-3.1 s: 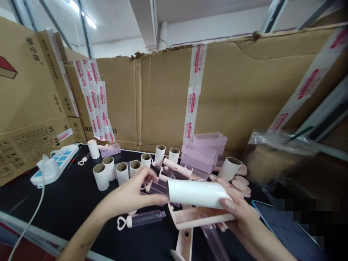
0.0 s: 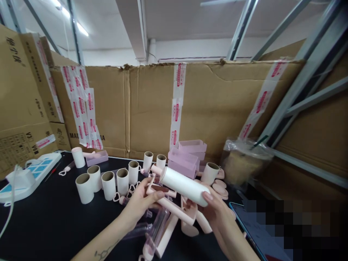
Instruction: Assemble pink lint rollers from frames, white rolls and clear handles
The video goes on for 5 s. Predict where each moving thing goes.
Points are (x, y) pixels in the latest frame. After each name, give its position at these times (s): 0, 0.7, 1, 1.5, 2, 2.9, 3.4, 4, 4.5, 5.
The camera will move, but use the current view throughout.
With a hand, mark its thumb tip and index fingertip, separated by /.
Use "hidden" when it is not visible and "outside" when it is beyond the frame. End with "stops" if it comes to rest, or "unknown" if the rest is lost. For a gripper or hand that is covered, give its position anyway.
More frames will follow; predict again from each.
white lint roll: (186, 186) (166, 199) (166, 203) (168, 209) (165, 208) (169, 193) (164, 174) (174, 186) (179, 194) (181, 204)
pink roller frame with clear handle: (174, 209) (163, 215) (164, 218) (167, 226) (165, 225) (167, 208) (158, 183) (165, 192) (168, 198) (169, 207)
translucent purple roller cover: (183, 159) (183, 159) (183, 159) (183, 159) (183, 159) (183, 159) (182, 159) (217, 168) (194, 199) (196, 201)
left hand: (163, 189)/(158, 179) (160, 188)/(155, 184) (160, 190)/(158, 190) (163, 198)/(156, 195) (162, 196)/(155, 194) (160, 190)/(156, 180) (158, 191)/(156, 194) (160, 200)/(160, 198) (162, 205)/(162, 200) (161, 209)/(163, 203)
right hand: (200, 189)/(191, 183) (183, 205)/(177, 198) (185, 199)/(179, 211) (185, 203)/(194, 215) (184, 201)/(195, 215) (181, 199)/(179, 188) (186, 163)/(186, 162) (222, 169)/(200, 165) (201, 194)/(187, 185) (199, 198)/(191, 178)

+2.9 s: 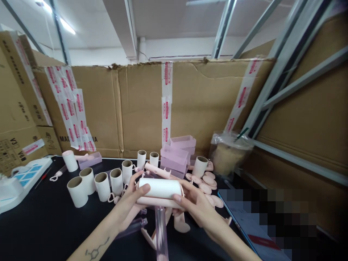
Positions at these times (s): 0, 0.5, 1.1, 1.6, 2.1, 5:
white lint roll: (160, 188) (155, 171) (166, 181) (170, 188) (172, 197) hidden
pink roller frame with clear handle: (159, 202) (151, 179) (158, 187) (161, 193) (162, 202) (65, 177)
translucent purple roller cover: (175, 155) (173, 155) (202, 161) (184, 191) (185, 193) hidden
left hand: (151, 186)/(148, 177) (150, 188)/(149, 190) (152, 195)/(153, 194) (155, 200)/(155, 195) (153, 204)/(156, 199) unknown
right hand: (171, 192)/(170, 182) (177, 159)/(177, 157) (207, 161)/(188, 160) (189, 186)/(178, 179) (188, 191)/(181, 172) (176, 230)/(164, 225)

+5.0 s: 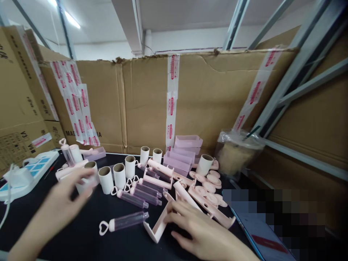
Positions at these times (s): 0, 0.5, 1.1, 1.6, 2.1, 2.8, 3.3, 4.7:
pink roller frame: (162, 220) (174, 199) (185, 202) (184, 194) (170, 213) (148, 232) stops
clear handle with heart loop: (129, 220) (141, 204) (159, 209) (166, 209) (147, 207) (128, 222) (134, 224) (134, 224)
white lint roll: (120, 176) (120, 176) (120, 176) (120, 176) (120, 176) (120, 176) (124, 174) (159, 194)
right hand: (177, 226)/(166, 220) (176, 212)/(174, 208) (179, 211)/(174, 194) (177, 210)/(178, 182) (188, 207)/(179, 180) (210, 171)/(206, 171) unknown

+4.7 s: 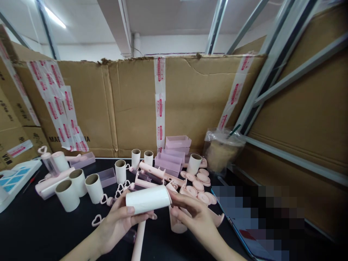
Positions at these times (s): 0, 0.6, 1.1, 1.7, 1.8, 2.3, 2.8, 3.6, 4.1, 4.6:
pink roller frame: (139, 241) (139, 241) (139, 241) (139, 241) (139, 241) (139, 241) (137, 241) (156, 201) (145, 199) (157, 227)
clear handle with heart loop: (127, 235) (127, 235) (127, 235) (127, 235) (127, 235) (127, 235) (134, 224) (143, 212) (130, 220) (139, 236)
white lint roll: (148, 199) (156, 235) (137, 200) (141, 191) (145, 192) (148, 196) (180, 178) (176, 185) (173, 191) (165, 208)
round pink end cap: (170, 196) (155, 209) (122, 186) (123, 191) (126, 195) (128, 198) (168, 170) (161, 173) (155, 185) hidden
round pink end cap: hidden hidden (200, 181) (164, 189) (167, 190) (168, 192) (195, 186) (192, 201) (192, 195) hidden
left hand: (135, 208)/(137, 198) (153, 217)/(156, 199) (124, 185)/(126, 182) (128, 187)/(129, 180) (132, 192)/(132, 184) (135, 199)/(131, 192) (140, 248)/(146, 205) (153, 217)/(150, 203) (126, 188)/(145, 204) (139, 199)/(150, 196)
right hand: (169, 210)/(166, 193) (172, 207)/(168, 191) (197, 176)/(199, 176) (171, 189)/(166, 185) (170, 191)/(166, 186) (170, 200)/(167, 191) (193, 176)/(183, 174) (186, 180)/(178, 183) (184, 184)/(180, 184) (175, 198)/(171, 198)

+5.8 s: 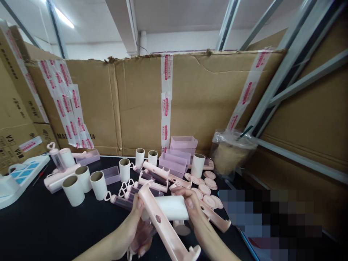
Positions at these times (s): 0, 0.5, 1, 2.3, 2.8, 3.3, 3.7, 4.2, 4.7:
pink roller frame: (162, 223) (158, 215) (160, 208) (152, 225) (162, 231) (161, 235) (157, 236) (153, 230) (150, 215)
clear handle with heart loop: (142, 234) (140, 229) (146, 227) (136, 246) (150, 252) (147, 256) (143, 255) (139, 254) (145, 245)
white lint roll: (170, 207) (166, 202) (169, 189) (155, 209) (162, 213) (161, 214) (159, 217) (155, 212) (149, 200)
left hand: (142, 195)/(156, 197) (137, 189)/(158, 201) (146, 199)/(139, 187) (152, 204)/(143, 187) (156, 203)/(151, 197) (153, 204)/(149, 199) (155, 206)/(148, 200) (152, 206)/(145, 197) (146, 196)/(137, 190)
right hand: (187, 195)/(175, 192) (179, 203)/(173, 189) (188, 190)/(180, 183) (174, 219)/(172, 211) (186, 226)/(187, 217) (179, 226)/(194, 220) (176, 235)/(193, 225) (173, 230)/(192, 223) (165, 217)/(171, 197)

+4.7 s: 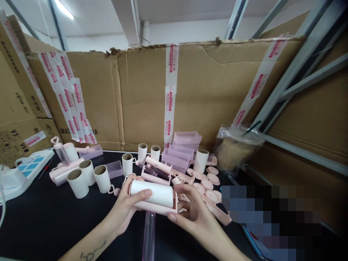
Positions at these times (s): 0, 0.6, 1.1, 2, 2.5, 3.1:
pink roller frame: (154, 208) (155, 206) (159, 195) (159, 201) (163, 212) (163, 213)
clear handle with heart loop: (149, 236) (153, 234) (157, 223) (137, 216) (147, 213) (146, 212)
white lint roll: (153, 194) (153, 192) (160, 182) (168, 194) (174, 206) (175, 210)
translucent purple roller cover: (182, 151) (182, 151) (182, 151) (215, 185) (194, 205) (194, 207)
left hand: (149, 190)/(141, 184) (151, 192)/(143, 185) (157, 203)/(158, 198) (154, 204)/(148, 201) (157, 214)/(152, 208) (157, 216)/(154, 210)
right hand: (169, 210)/(174, 191) (173, 211)/(170, 184) (184, 190)/(175, 176) (207, 163)/(200, 154) (182, 183)/(178, 172) (181, 184)/(177, 174)

